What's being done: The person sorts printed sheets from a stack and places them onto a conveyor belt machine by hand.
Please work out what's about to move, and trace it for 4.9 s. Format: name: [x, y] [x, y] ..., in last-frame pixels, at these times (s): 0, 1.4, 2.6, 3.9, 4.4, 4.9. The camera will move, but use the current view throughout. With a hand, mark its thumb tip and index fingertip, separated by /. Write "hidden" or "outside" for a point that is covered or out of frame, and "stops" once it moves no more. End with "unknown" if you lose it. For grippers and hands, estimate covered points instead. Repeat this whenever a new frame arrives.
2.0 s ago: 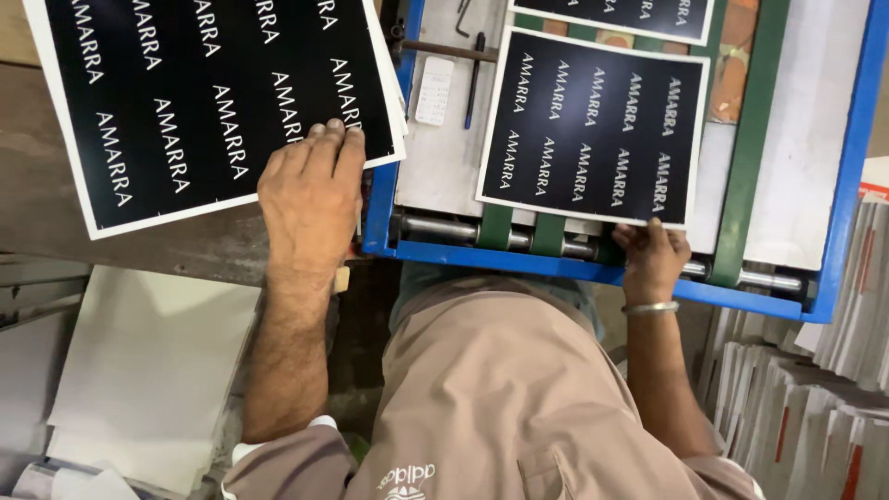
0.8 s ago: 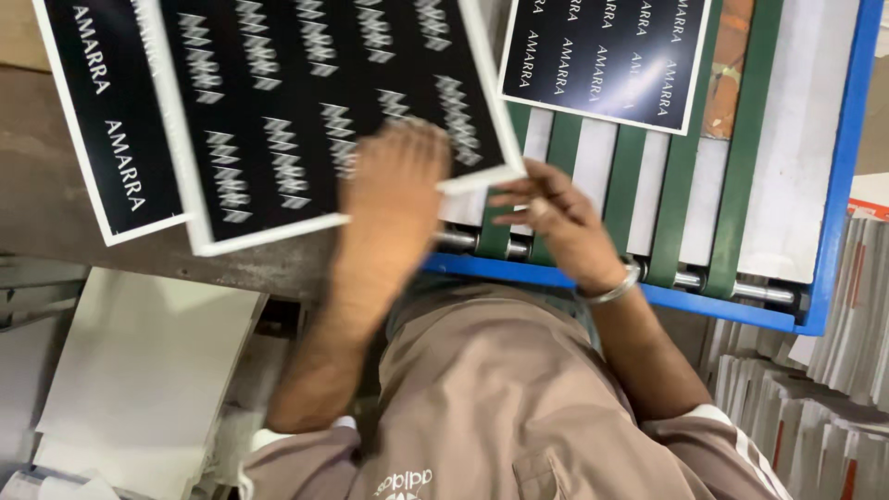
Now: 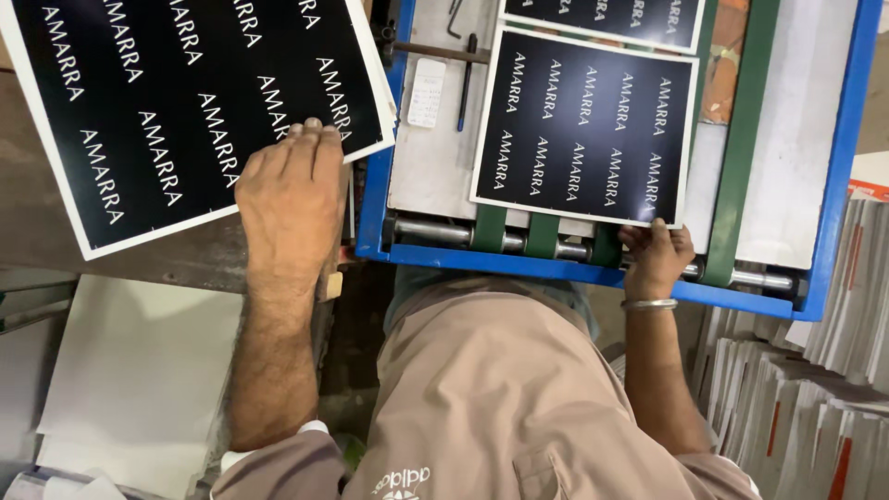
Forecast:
black AMARRA printed sheet: [583, 125] [627, 47] hidden hidden hidden hidden
black AMARRA printed sheet: [195, 100] [368, 116] [598, 74] [623, 38] hidden hidden
black AMARRA printed sheet: hidden [106, 124] [188, 99] [612, 153] [617, 91] [615, 54]
left hand: [330, 152]/[328, 129] [494, 223]/[479, 163] [322, 154]/[320, 115] [318, 143]/[314, 112] [342, 153]/[314, 119] [336, 155]/[314, 118]
right hand: [662, 216]/[659, 218] [543, 176]/[529, 168] [657, 152]/[635, 154] [666, 223]/[671, 216] [647, 182]/[642, 181] [665, 153]/[649, 155]

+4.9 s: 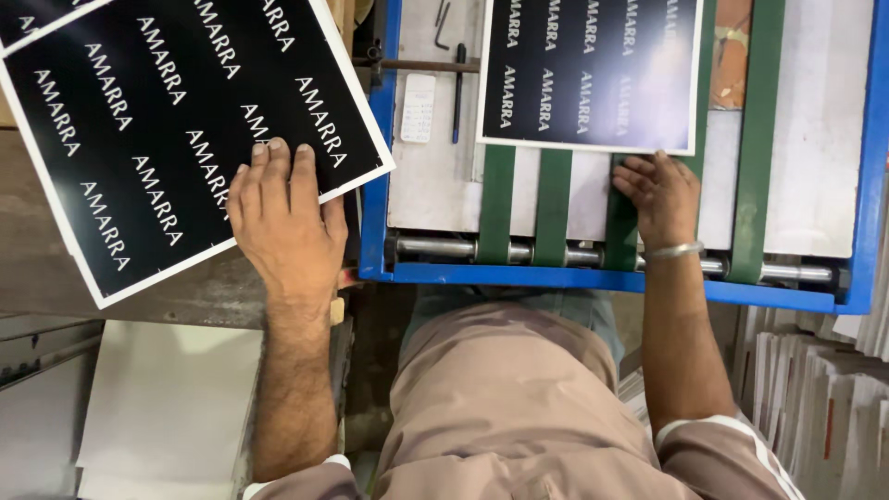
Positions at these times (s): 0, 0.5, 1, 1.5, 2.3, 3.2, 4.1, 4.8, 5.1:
black AMARRA printed sheet: [589, 67] [558, 104] [558, 104] [558, 104] hidden hidden hidden hidden hidden
black AMARRA printed sheet: [187, 132] [201, 148] [536, 81] [593, 133] [588, 53] hidden hidden hidden hidden
black AMARRA printed sheet: hidden hidden [178, 149] [172, 135] [184, 137] [572, 79] [585, 70] [581, 47] [581, 47]
black AMARRA printed sheet: hidden hidden hidden hidden hidden [165, 136] [182, 132] [326, 133] [461, 115]
left hand: [329, 181]/[304, 147] [323, 164]/[306, 115] [386, 169]/[334, 101] [308, 144]/[281, 123] [327, 202]/[311, 158] [353, 187]/[313, 132] [327, 188]/[318, 153] [443, 208]/[441, 156] [414, 214]/[378, 156]
right hand: [662, 151]/[647, 154] [597, 170]/[586, 158] [639, 154]/[633, 152] [661, 224]/[657, 226] [653, 140]/[639, 143] [678, 172]/[675, 174] [671, 153]/[658, 153] [520, 211]/[503, 204] [606, 169]/[597, 169]

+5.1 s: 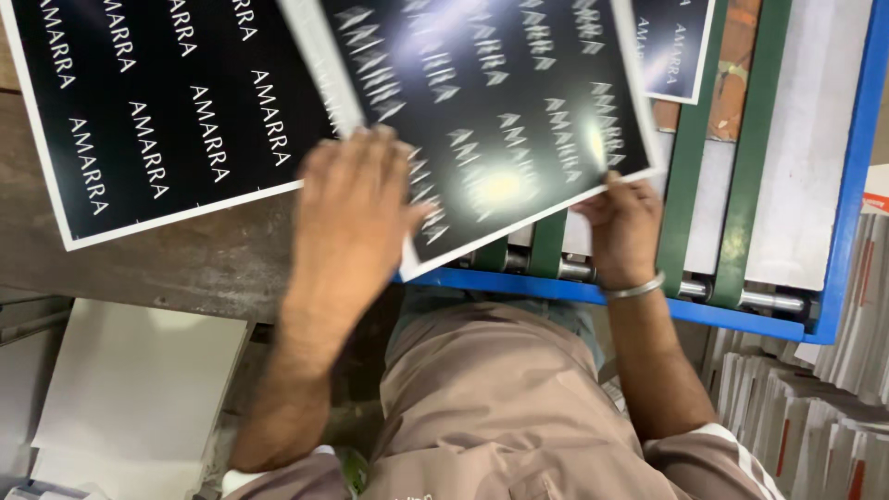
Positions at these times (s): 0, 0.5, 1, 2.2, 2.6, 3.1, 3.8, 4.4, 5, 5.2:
black AMARRA printed sheet: [479, 111] [590, 133] [599, 82] hidden [598, 11] hidden hidden hidden hidden hidden
black AMARRA printed sheet: [160, 108] [198, 101] [205, 96] [561, 87] [592, 130] [596, 80] [599, 41] [665, 9] [665, 9] hidden
black AMARRA printed sheet: hidden hidden hidden [194, 107] [197, 108] [203, 107] [192, 115] [327, 105] [571, 84] [568, 66]
black AMARRA printed sheet: hidden hidden hidden hidden hidden hidden hidden [138, 122] [188, 103] [191, 107]
left hand: [427, 207]/[396, 145] [330, 162]/[328, 130] [336, 163]/[334, 138] [361, 189]/[338, 140] [337, 188]/[320, 138] [324, 185]/[318, 131] [326, 186]/[312, 133] [467, 205]/[447, 142] [337, 142]/[338, 120] [339, 146]/[338, 126]
right hand: [615, 177]/[605, 177] [650, 225]/[647, 222] [654, 161]/[647, 164] [649, 169]/[642, 175] [652, 220]/[647, 224] [646, 161]/[637, 163] [626, 118]/[608, 119] [574, 160]/[569, 164] [649, 192]/[645, 190] [652, 160]/[646, 155]

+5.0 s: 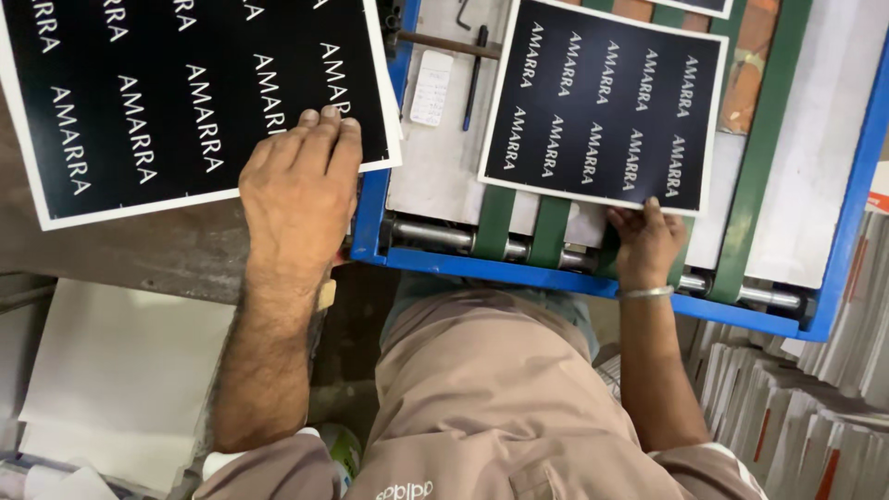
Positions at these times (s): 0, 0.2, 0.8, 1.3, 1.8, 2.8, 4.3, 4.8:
black AMARRA printed sheet: [604, 104] [603, 85] [613, 41] [613, 41] [613, 41] hidden hidden hidden
black AMARRA printed sheet: [192, 97] [194, 102] [184, 110] [397, 109] [617, 101] [613, 53] outside hidden
black AMARRA printed sheet: hidden hidden hidden [113, 119] [194, 106] [184, 110] [504, 91] [611, 47]
black AMARRA printed sheet: hidden hidden hidden hidden hidden hidden [192, 45] [195, 84]
left hand: [346, 143]/[348, 121] [348, 147]/[348, 126] [319, 177]/[291, 135] [485, 222]/[481, 162] [323, 147]/[323, 113] [344, 181]/[305, 133] [219, 104]/[232, 72] [324, 152]/[310, 115]
right hand: [653, 199]/[649, 197] [657, 167]/[652, 162] [645, 146]/[625, 146] [520, 193]/[503, 201] [673, 193]/[673, 196] [656, 128]/[636, 126] [618, 145]/[613, 145] [674, 125]/[670, 122]

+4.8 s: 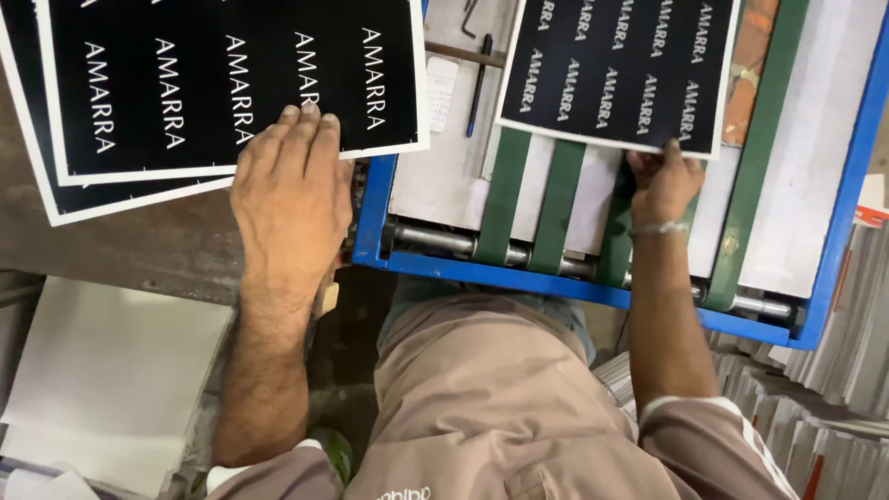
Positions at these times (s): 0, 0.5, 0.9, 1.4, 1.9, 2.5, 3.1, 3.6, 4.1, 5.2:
black AMARRA printed sheet: [618, 67] [624, 44] [650, 26] [650, 26] hidden hidden hidden hidden hidden hidden
black AMARRA printed sheet: [236, 83] [214, 92] [378, 114] [626, 99] [613, 74] [639, 35] [639, 35] [639, 35] hidden hidden
black AMARRA printed sheet: [111, 197] [111, 197] [111, 197] [210, 96] [217, 100] [271, 107] [623, 90] [606, 103] [613, 73] [620, 31]
black AMARRA printed sheet: hidden hidden hidden hidden hidden [59, 113] [215, 94] [221, 96] [219, 96] [602, 134]
left hand: [342, 156]/[330, 118] [333, 165]/[323, 124] [486, 221]/[488, 176] [340, 153]/[342, 117] [344, 156]/[347, 139] [364, 177]/[360, 134] [357, 150]/[347, 103] [348, 151]/[352, 133] [331, 171]/[331, 129] [333, 143]/[336, 113]
right hand: [675, 144]/[671, 140] [676, 114]/[657, 118] [536, 205]/[526, 189] [678, 189]/[679, 188] [667, 153]/[660, 150] [596, 179]/[579, 170] [665, 182]/[664, 182] [646, 191]/[639, 190] [641, 163]/[625, 163] [664, 242]/[664, 245]

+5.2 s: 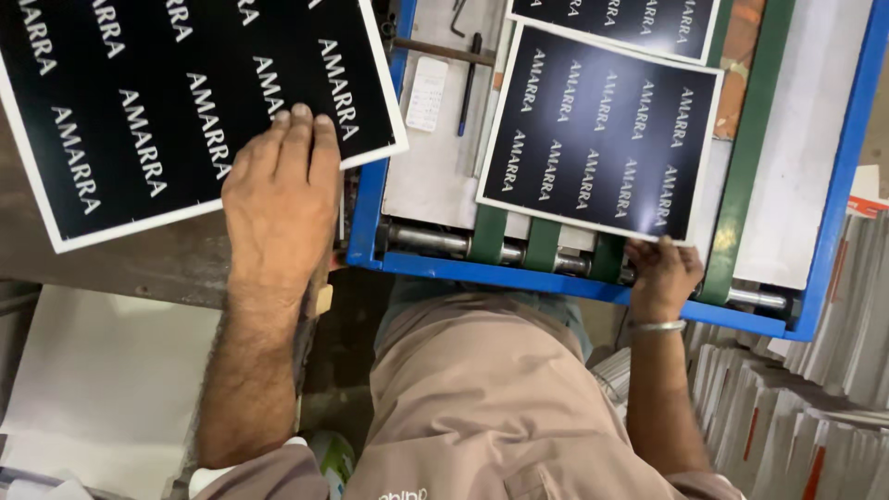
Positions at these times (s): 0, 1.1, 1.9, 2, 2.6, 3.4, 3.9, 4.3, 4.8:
black AMARRA printed sheet: [600, 132] [635, 46] [635, 46] [635, 46] hidden hidden hidden hidden hidden
black AMARRA printed sheet: [195, 104] [191, 101] [635, 111] [633, 127] [633, 113] [688, 119] [688, 119] [688, 119] hidden
black AMARRA printed sheet: hidden hidden [214, 80] [211, 78] [222, 86] [214, 89] [407, 163] [405, 162] [154, 74]
black AMARRA printed sheet: hidden hidden hidden hidden hidden hidden hidden [562, 197] [619, 112]
left hand: [322, 149]/[323, 118] [321, 178]/[324, 127] [363, 146]/[354, 96] [342, 140]/[348, 99] [341, 136]/[343, 122] [332, 155]/[317, 101] [506, 266]/[513, 197] [509, 228]/[509, 184] [245, 134]/[248, 89]
right hand: [665, 235]/[666, 238] [657, 164]/[648, 162] [685, 194]/[687, 197] [683, 208]/[684, 211] [675, 173]/[666, 174] [627, 178]/[612, 168] [566, 271]/[514, 201] [541, 232]/[521, 216] [658, 199]/[661, 195]

